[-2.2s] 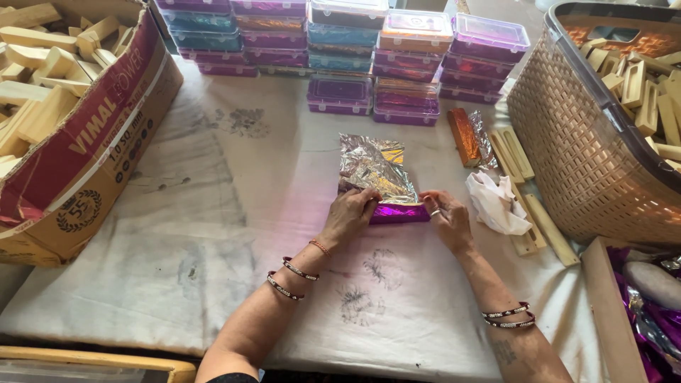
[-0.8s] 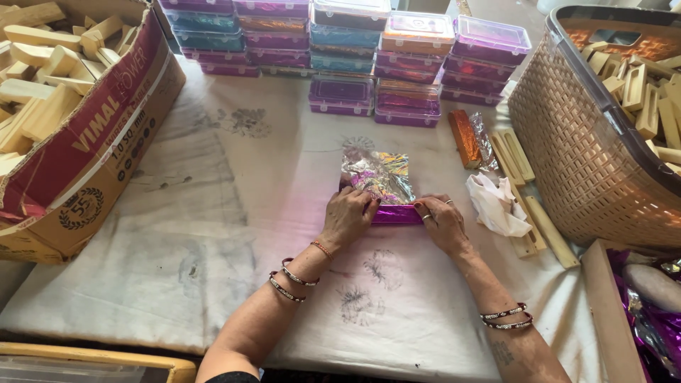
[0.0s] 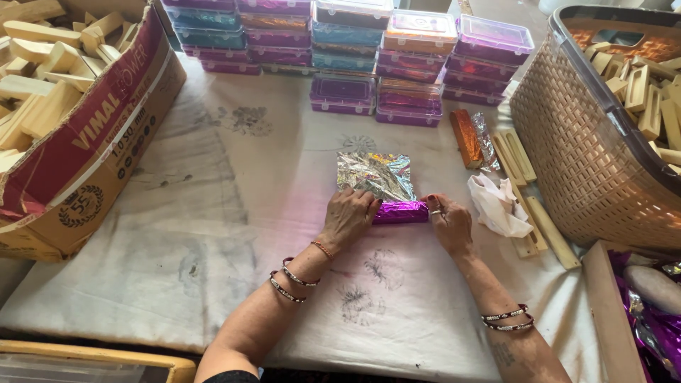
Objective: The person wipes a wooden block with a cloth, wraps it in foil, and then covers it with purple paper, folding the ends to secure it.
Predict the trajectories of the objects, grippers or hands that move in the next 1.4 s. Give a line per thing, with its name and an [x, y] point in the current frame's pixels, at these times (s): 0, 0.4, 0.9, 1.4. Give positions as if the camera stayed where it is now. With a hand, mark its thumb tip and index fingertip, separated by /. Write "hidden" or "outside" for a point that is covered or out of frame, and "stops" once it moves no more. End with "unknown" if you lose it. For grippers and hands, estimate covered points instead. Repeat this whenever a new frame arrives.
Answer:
wooden block in shiny purple foil: [396, 211] [388, 210] [382, 210] [383, 212]
left hand: [379, 201]/[368, 206] [386, 217]/[367, 200] [353, 222]/[358, 199] [354, 208]/[353, 202]
right hand: [431, 197]/[426, 199] [410, 221]/[408, 200] [412, 219]/[407, 200] [417, 211]/[414, 207]

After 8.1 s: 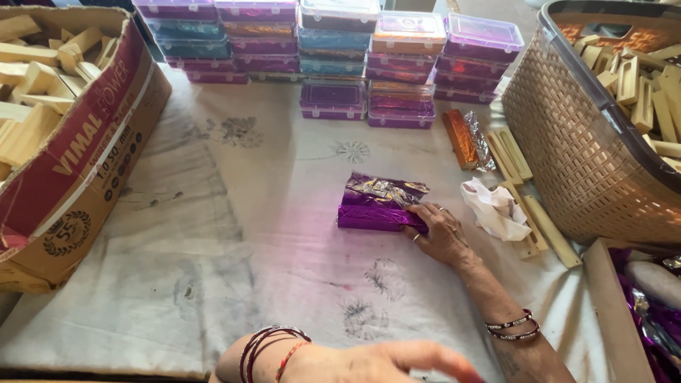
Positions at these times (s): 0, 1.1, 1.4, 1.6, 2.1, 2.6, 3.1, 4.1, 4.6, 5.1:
right hand: [406, 231]/[409, 206] [405, 226]/[406, 203] [407, 216]/[407, 201] [410, 209]/[407, 202] [411, 213]/[408, 202] [413, 217]/[406, 204] [412, 212]/[407, 207] [410, 214]/[408, 210] [407, 226]/[407, 207] [410, 215]/[406, 208]

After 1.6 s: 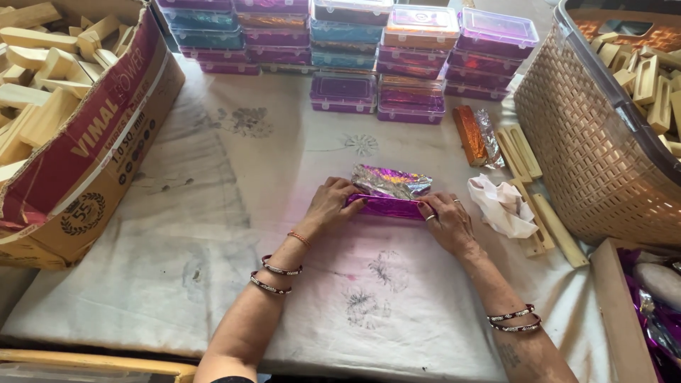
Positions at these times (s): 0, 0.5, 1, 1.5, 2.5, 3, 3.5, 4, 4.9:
right hand: [421, 206]/[418, 199] [422, 210]/[419, 198] [424, 214]/[417, 201] [423, 209]/[418, 203] [421, 211]/[419, 207] [418, 222]/[418, 204] [421, 212]/[416, 204] [418, 216]/[419, 201] [422, 206]/[418, 201]

